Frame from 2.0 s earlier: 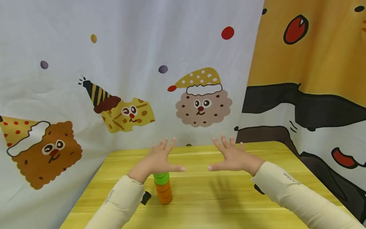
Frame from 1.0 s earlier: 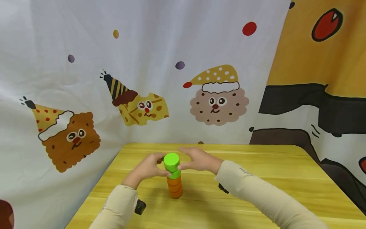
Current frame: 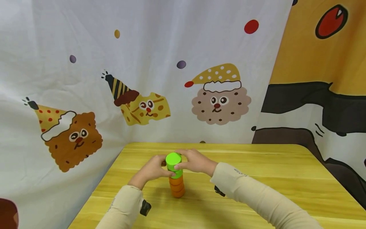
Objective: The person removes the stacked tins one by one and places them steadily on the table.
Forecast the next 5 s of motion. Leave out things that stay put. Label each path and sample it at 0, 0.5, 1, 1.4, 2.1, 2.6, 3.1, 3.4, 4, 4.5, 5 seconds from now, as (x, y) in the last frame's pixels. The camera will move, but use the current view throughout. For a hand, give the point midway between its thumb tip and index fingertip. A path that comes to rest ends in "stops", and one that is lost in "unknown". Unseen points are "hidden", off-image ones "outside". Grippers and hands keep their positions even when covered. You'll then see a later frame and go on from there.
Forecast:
green round tin: (174, 161) (182, 153) (192, 161) (194, 172) (197, 187) stops
green round tin: (176, 173) (176, 173) (176, 173) (176, 173) (176, 173) (176, 173) (176, 173) (176, 173) (176, 169) (177, 169) (183, 165)
right hand: (174, 160) (182, 153) (192, 161) (194, 172) (197, 187) (198, 190) (197, 176) (183, 168) (177, 167) (176, 168) (181, 165)

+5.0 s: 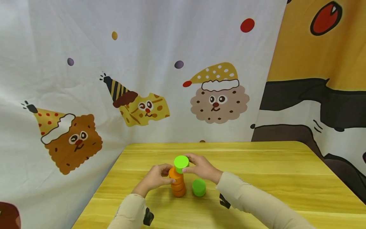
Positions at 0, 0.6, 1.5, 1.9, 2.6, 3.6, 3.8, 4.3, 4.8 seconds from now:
green round tin: (182, 164) (193, 166) (207, 174) (211, 177) (214, 183) (216, 186) stops
left hand: (176, 175) (176, 176) (176, 175) (176, 175) (176, 175) (176, 175) (176, 175) (176, 178) (177, 183)
right hand: (181, 164) (193, 166) (208, 173) (212, 178) (215, 183) (216, 188) (216, 184) (198, 171) (180, 172)

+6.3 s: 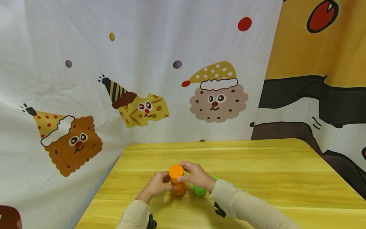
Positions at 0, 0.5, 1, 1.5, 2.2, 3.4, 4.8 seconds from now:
orange round tin: (177, 174) (187, 172) (198, 171) (209, 171) (220, 175) (231, 182) (232, 185)
right hand: (177, 173) (188, 173) (200, 171) (211, 170) (222, 174) (233, 182) (234, 182)

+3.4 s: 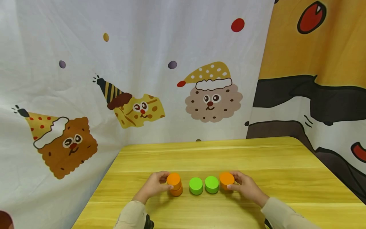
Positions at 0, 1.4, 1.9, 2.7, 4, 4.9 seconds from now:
orange round tin: (174, 181) (174, 181) (174, 181) (174, 181) (174, 180) (178, 175)
left hand: (173, 181) (173, 181) (174, 184) (175, 191) (178, 189) (178, 188)
right hand: (229, 181) (230, 181) (215, 166) (180, 178) (175, 182) (179, 176)

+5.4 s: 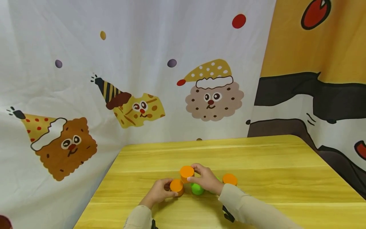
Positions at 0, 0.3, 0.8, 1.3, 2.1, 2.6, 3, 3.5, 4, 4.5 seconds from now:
orange round tin: (187, 174) (193, 173) (202, 169) (213, 170) (222, 171) (229, 173) (236, 172) (244, 173) (246, 178) (246, 181)
right hand: (188, 175) (194, 173) (204, 169) (214, 171) (224, 171) (232, 172) (239, 172) (247, 173) (249, 178) (249, 181)

